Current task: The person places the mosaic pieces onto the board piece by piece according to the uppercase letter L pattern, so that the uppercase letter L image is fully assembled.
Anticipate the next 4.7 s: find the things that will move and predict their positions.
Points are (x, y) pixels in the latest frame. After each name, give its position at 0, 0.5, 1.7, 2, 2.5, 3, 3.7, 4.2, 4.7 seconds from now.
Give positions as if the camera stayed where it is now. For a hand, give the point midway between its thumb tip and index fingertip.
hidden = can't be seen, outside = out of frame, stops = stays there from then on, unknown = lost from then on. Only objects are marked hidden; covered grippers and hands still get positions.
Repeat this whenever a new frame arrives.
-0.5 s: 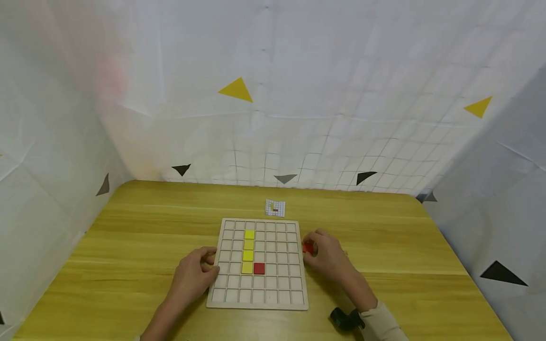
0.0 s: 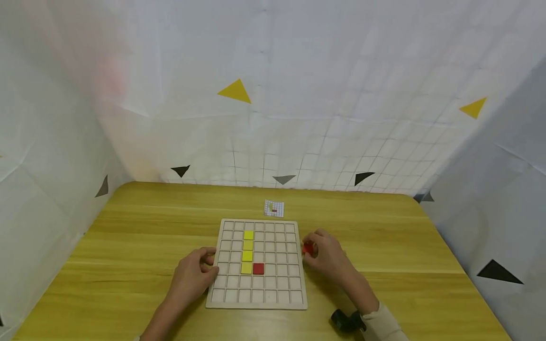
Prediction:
red square mosaic tile: (307, 248) (306, 249) (292, 256) (291, 256) (287, 258) (280, 262) (274, 265) (271, 268) (270, 268)
right hand: (310, 250) (308, 251) (294, 257) (292, 258) (288, 260) (281, 265) (275, 268) stops

